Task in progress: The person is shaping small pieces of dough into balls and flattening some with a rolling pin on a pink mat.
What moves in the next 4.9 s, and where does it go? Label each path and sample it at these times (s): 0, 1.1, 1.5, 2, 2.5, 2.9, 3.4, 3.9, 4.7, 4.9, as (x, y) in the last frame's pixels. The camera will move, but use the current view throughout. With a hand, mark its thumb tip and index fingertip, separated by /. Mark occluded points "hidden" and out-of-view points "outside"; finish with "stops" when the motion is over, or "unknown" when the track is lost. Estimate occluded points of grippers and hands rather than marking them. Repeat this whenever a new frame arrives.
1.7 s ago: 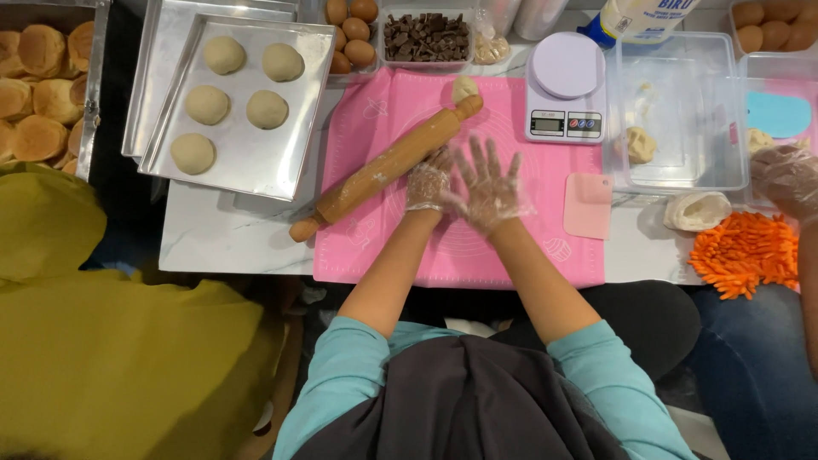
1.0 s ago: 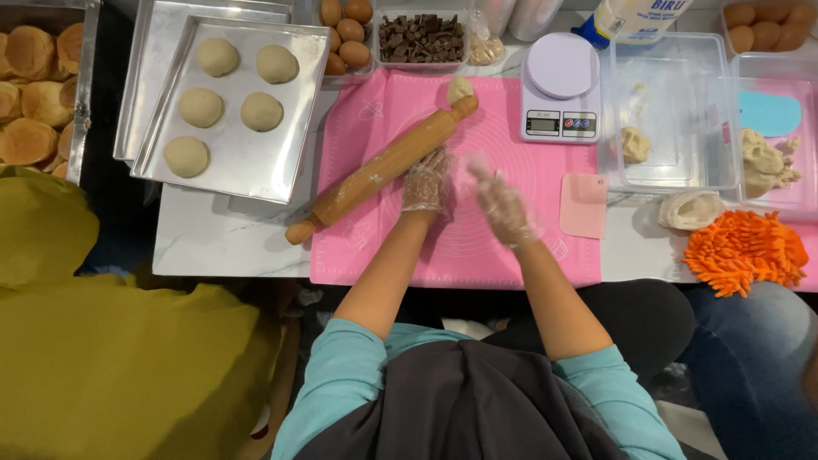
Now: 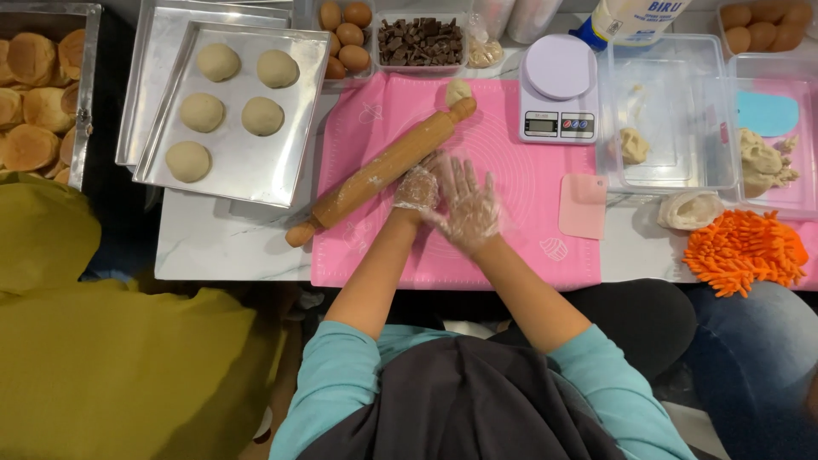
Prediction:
left hand: (448, 171)/(454, 149) (449, 180)/(454, 164) (444, 176)/(451, 152) (444, 173)/(449, 151) (444, 172)/(450, 150) (443, 171)/(449, 149) (451, 184)/(452, 153) (443, 167)/(447, 148) (438, 204)/(451, 150) (442, 170)/(445, 152)
right hand: (419, 212)/(447, 159) (418, 219)/(437, 169) (467, 161)/(496, 123) (484, 159)/(514, 135) (499, 171)/(526, 146) (457, 233)/(475, 189) (433, 199)/(452, 155) (453, 170)/(481, 128) (513, 124)/(528, 85) (430, 187)/(446, 141)

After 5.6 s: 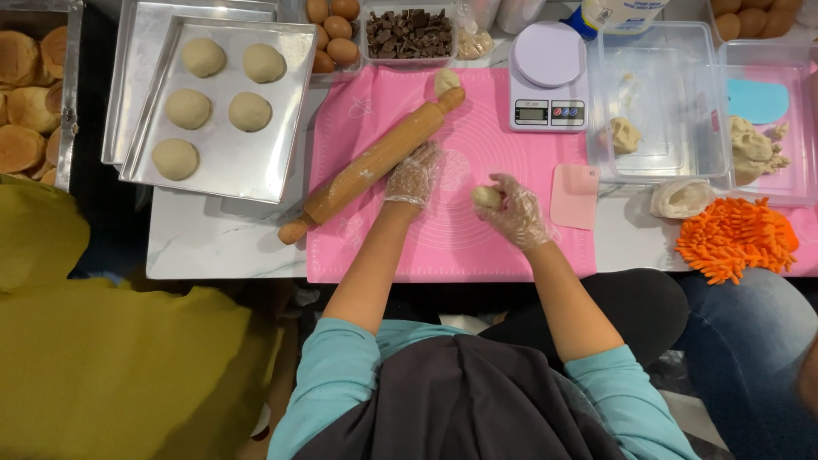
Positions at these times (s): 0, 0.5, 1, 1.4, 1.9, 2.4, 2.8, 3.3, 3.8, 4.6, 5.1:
wooden rolling pin: (372, 165) (372, 165) (372, 165) (372, 165) (372, 165) (372, 165) (372, 165) (372, 165) (372, 165) (368, 167) (430, 181)
small piece of pale dough: (486, 197) (471, 192) (474, 194) (468, 195) stops
left hand: (434, 166)/(440, 150) (431, 166)/(437, 150) (434, 168)/(440, 153) (438, 169)/(440, 153) (444, 164)/(443, 148) (436, 174)/(433, 154) (440, 166)/(439, 150) (457, 198)/(465, 180) (468, 220)/(461, 175) (385, 187)/(358, 147) (425, 195)/(422, 168)
right hand: (470, 216)/(483, 184) (454, 208)/(476, 174) (463, 213)/(473, 170) (438, 168)/(462, 130) (431, 157)/(453, 114) (435, 144)/(457, 102) (436, 142)/(458, 100) (482, 148)/(506, 114) (463, 223)/(469, 178) (448, 220)/(455, 180) (496, 157)/(507, 156)

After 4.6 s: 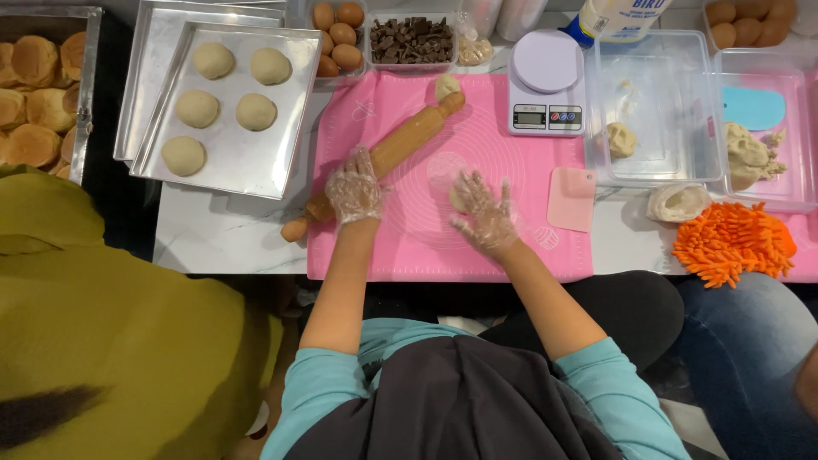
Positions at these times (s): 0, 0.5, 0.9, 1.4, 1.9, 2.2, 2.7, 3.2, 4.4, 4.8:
wooden rolling pin: (373, 166) (433, 180) (435, 198) (436, 186) (436, 193) (439, 208) (405, 177) (404, 183) (442, 204) (442, 214)
small piece of pale dough: (465, 195) (468, 195) (468, 195) (468, 195) (468, 195) (468, 195) (467, 196) (486, 178) (477, 195) (477, 195)
left hand: (390, 185)/(364, 146) (428, 193)/(426, 167) (440, 221)/(422, 186) (442, 174)/(423, 174) (443, 200)/(427, 181) (433, 230)/(428, 193) (416, 194)/(392, 172) (420, 195)/(394, 176) (444, 242)/(435, 190) (445, 254)/(439, 204)
right hand: (450, 218)/(458, 179) (498, 157)/(509, 157) (494, 195)/(502, 180) (497, 169)/(509, 171) (502, 187)/(505, 177) (516, 205)/(519, 186) (469, 198)/(481, 177) (481, 193)/(481, 176) (501, 207)/(512, 184) (487, 229)/(513, 205)

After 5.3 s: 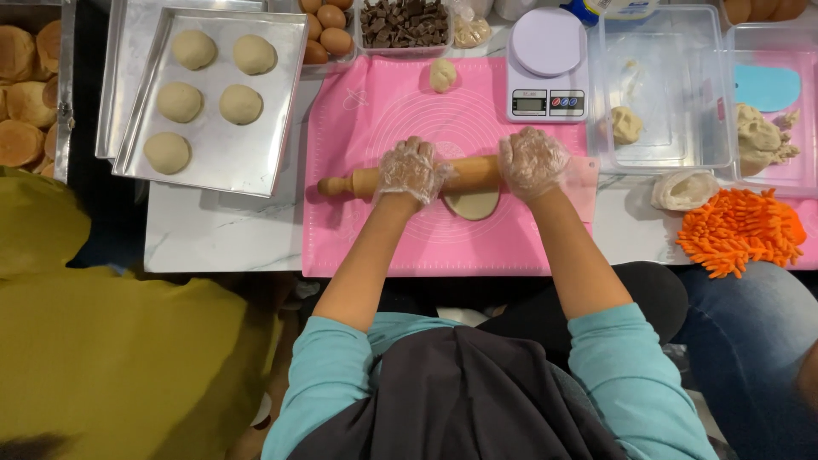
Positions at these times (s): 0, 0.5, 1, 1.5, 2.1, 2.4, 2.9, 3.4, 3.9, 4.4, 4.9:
wooden rolling pin: (442, 176) (447, 183) (448, 205) (444, 186) (441, 184) (441, 203) (391, 171) (391, 170) (391, 171) (392, 171) (432, 181)
small piece of pale dough: (472, 195) (472, 195) (472, 195) (472, 195) (472, 195) (472, 195) (470, 195) (467, 194) (502, 169) (466, 191) (469, 193)
left hand: (445, 172)/(426, 158) (457, 185)/(437, 171) (450, 235)/(442, 192) (454, 189)/(439, 156) (447, 184)/(437, 157) (435, 223)/(428, 191) (398, 185)/(379, 170) (402, 185)/(378, 169) (403, 183)/(380, 168) (400, 186)/(379, 171) (431, 203)/(422, 169)
right hand: (496, 146)/(510, 153) (513, 163)/(521, 168) (505, 225)/(521, 201) (484, 180)/(503, 161) (495, 166)/(498, 150) (505, 209)/(511, 179) (478, 197)/(484, 167) (471, 178)/(475, 173) (494, 181)/(502, 159) (457, 212)/(476, 170) (498, 154)/(494, 133)

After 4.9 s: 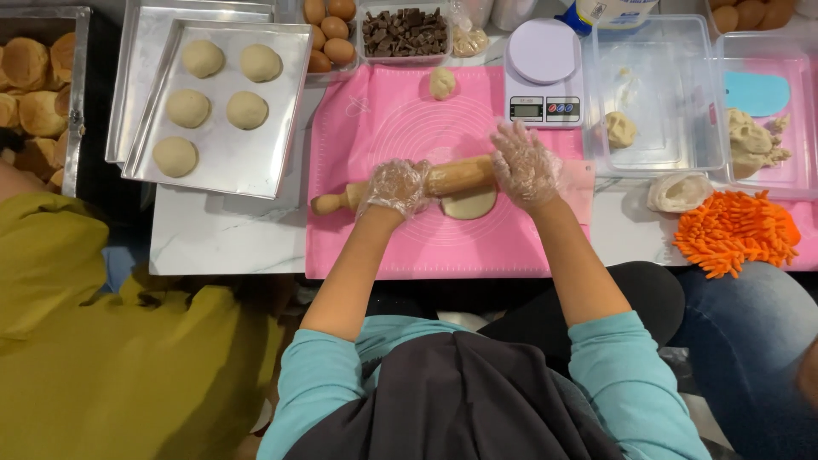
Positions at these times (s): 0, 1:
wooden rolling pin: (432, 183) (437, 213)
left hand: (430, 204)/(422, 171) (438, 235)/(430, 199)
right hand: (495, 156)/(492, 135) (498, 235)/(513, 207)

